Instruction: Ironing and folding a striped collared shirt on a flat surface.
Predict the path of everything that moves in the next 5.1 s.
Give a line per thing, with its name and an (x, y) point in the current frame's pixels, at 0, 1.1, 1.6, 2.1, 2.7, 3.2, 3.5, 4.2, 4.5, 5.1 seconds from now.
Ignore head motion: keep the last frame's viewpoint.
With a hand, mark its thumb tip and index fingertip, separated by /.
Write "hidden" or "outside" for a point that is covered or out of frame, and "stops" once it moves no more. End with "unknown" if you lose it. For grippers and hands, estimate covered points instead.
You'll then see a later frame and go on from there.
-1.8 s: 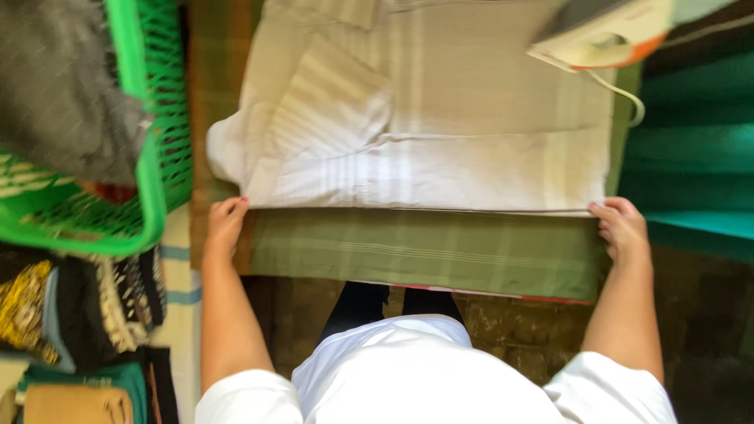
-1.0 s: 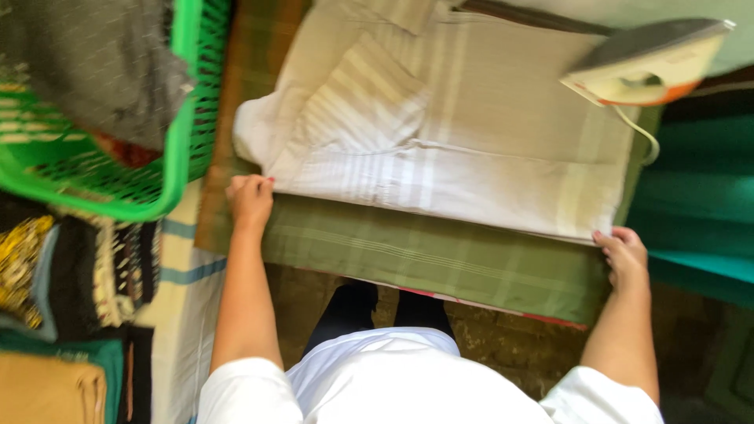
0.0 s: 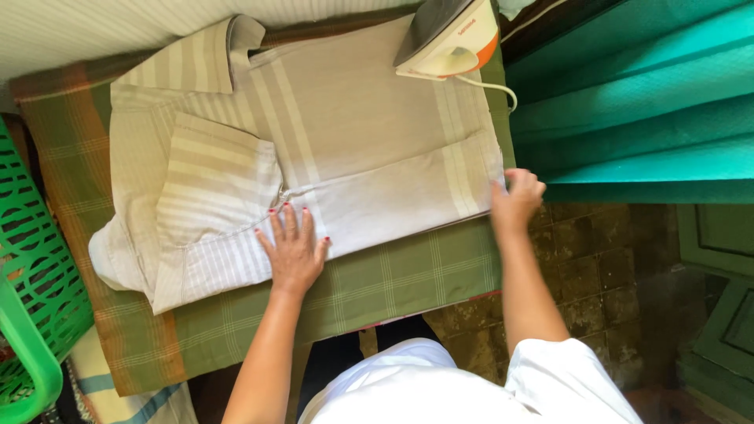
beige striped collared shirt: (300, 159) (313, 148) stops
white and orange iron: (450, 39) (371, 84) (274, 244) (234, 263) (220, 269) (212, 264) (230, 259) (357, 213) (425, 189) (482, 176)
left hand: (327, 238)/(309, 210) (195, 318)/(162, 319) (169, 289)/(164, 290) (179, 296)/(175, 299) (165, 301)/(162, 305) (162, 299)/(159, 306) (157, 299)/(144, 293) (303, 233)/(286, 209) (327, 230)/(306, 205) (326, 228)/(308, 204)
right hand: (495, 185)/(506, 176) (381, 94)/(397, 76) (277, 256)/(265, 241) (238, 275)/(223, 265) (223, 280)/(210, 272) (214, 273)/(202, 268) (233, 269)/(218, 259) (358, 220)/(359, 216) (430, 197)/(430, 191) (482, 185)/(482, 176)

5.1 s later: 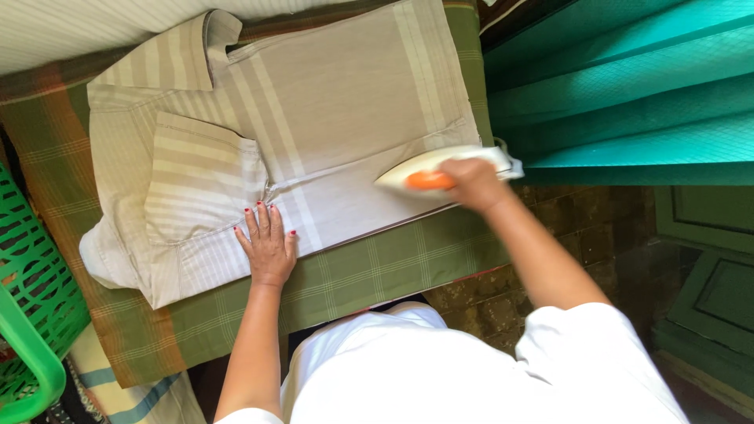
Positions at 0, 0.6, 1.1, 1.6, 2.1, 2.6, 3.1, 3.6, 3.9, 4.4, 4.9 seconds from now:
white and orange iron: (448, 174) (500, 193) (302, 241) (137, 304) (138, 291) (267, 255) (399, 197) (464, 151) (407, 154) (374, 162) (374, 162)
left hand: (294, 231)/(274, 208) (293, 233)/(274, 210) (185, 282)/(163, 271) (154, 301)/(139, 292) (158, 294)/(144, 282) (264, 248)/(252, 225) (308, 238)/(293, 210) (305, 235)/(292, 209) (218, 219)/(219, 214) (198, 223)/(227, 217) (120, 211)/(188, 210)
right hand: (447, 183)/(447, 175) (500, 197)/(499, 190) (344, 228)/(346, 227) (219, 274)/(204, 269) (217, 261)/(204, 255) (328, 228)/(327, 224) (421, 196)/(428, 189) (479, 151)/(490, 144) (430, 143)/(442, 117) (232, 156)/(241, 142) (276, 260)/(262, 259)

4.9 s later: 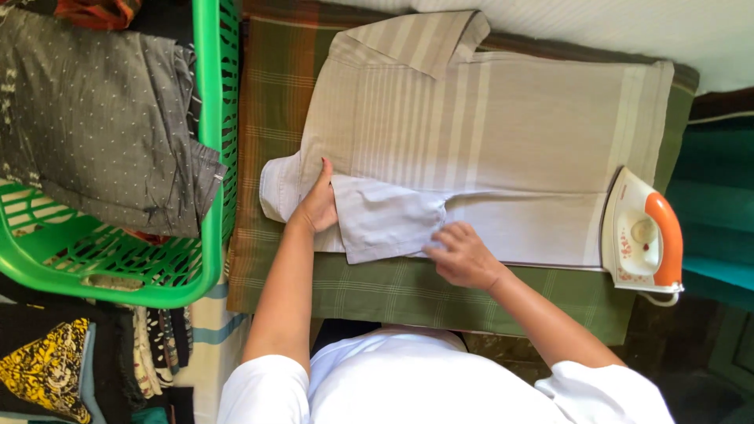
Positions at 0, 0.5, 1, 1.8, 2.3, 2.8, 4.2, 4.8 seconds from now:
beige striped collared shirt: (471, 153) (469, 146) (464, 150) (452, 156) (452, 156) (452, 156) (435, 164) (457, 180)
white and orange iron: (642, 236) (642, 236) (642, 236) (649, 220) (661, 123) (597, 254) (531, 307) (531, 307)
left hand: (329, 156)/(370, 177) (341, 180)/(343, 178) (366, 191)/(367, 174) (456, 192)/(454, 162) (463, 179)/(461, 156) (405, 134)/(406, 118) (361, 40)/(355, 34) (321, 89)/(329, 82)
right hand: (435, 258)/(426, 252) (439, 196)/(439, 202) (452, 201)/(455, 202) (638, 234)/(651, 223) (655, 130)/(666, 117) (603, 272)/(599, 264) (624, 87)/(626, 79) (694, 165)/(694, 162)

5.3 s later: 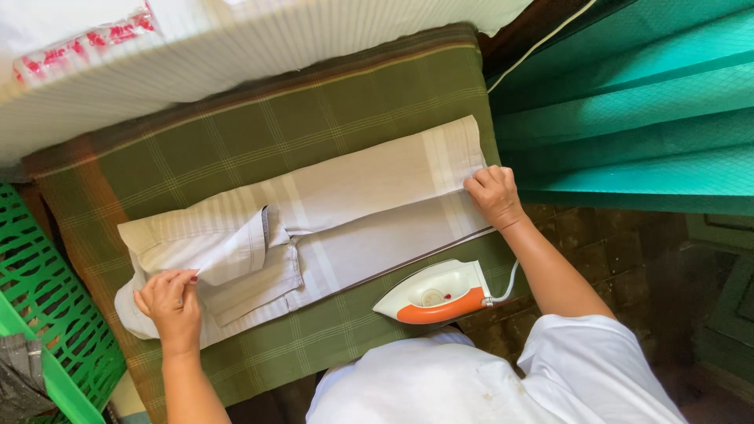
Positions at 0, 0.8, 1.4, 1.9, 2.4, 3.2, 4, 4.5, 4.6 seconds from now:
beige striped collared shirt: (306, 233) (323, 223) (279, 242) (286, 232) (295, 221) (300, 233) (309, 224) stops
left hand: (188, 280)/(199, 277) (214, 272)/(200, 272) (153, 279)/(150, 276) (160, 211)/(164, 203) (151, 216)/(156, 204) (304, 236)/(297, 209) (315, 230)/(312, 208) (326, 199)/(307, 169) (325, 200)/(309, 169)
right hand: (484, 177)/(471, 186) (273, 267)/(247, 254) (204, 269)/(194, 276) (185, 346)/(178, 349) (226, 336)/(222, 336) (416, 203)/(416, 196) (472, 169)/(470, 178) (326, 186)/(318, 161) (357, 169)/(355, 139)

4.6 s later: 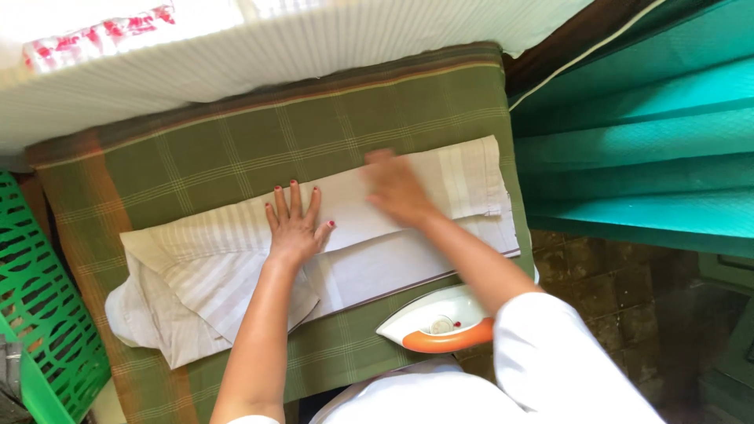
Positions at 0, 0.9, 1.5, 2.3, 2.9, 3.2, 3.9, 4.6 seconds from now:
beige striped collared shirt: (320, 245) (311, 262) (312, 255) (301, 264) (323, 243) (321, 242) (329, 247) (329, 247)
white and orange iron: (438, 323) (438, 323) (438, 323) (438, 323) (438, 323) (438, 323) (438, 323) (459, 312)
left hand: (332, 224)/(318, 192) (223, 318)/(207, 311) (270, 335)/(273, 339) (173, 249)/(237, 257) (210, 279)/(199, 262) (214, 299)/(200, 279) (265, 272)/(229, 247) (268, 249)/(248, 229)
right hand: (367, 197)/(368, 166) (349, 267)/(334, 264) (304, 299)/(296, 286) (242, 248)/(247, 239) (291, 227)/(293, 211) (290, 228)/(292, 217) (275, 289)/(267, 262) (479, 324)/(469, 316)

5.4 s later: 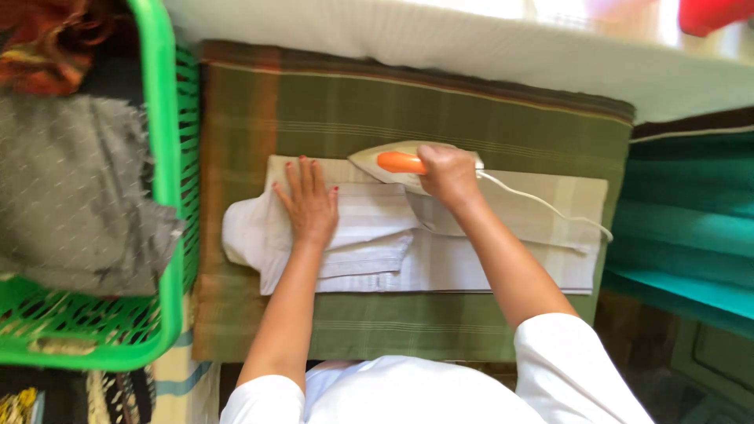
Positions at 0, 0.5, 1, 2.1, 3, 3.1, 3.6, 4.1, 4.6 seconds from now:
beige striped collared shirt: (424, 228) (424, 228) (424, 228) (424, 228) (456, 237) (469, 243) (482, 269) (354, 243) (360, 225)
white and orange iron: (415, 165) (592, 198) (537, 210) (587, 129) stops
left hand: (333, 190)/(316, 163) (338, 190)/(322, 161) (433, 213)/(424, 190) (479, 246)/(470, 219) (463, 179)/(450, 152) (466, 179)/(455, 152) (466, 207)/(464, 186) (427, 196)/(431, 183) (413, 266)/(423, 260)
right hand: (425, 171)/(424, 162) (607, 202)/(619, 196) (559, 223)/(555, 204) (586, 234)/(605, 234) (656, 253)/(662, 226) (674, 261)/(684, 230) (664, 285)/(671, 276) (278, 251)/(313, 256) (261, 213)/(279, 214)

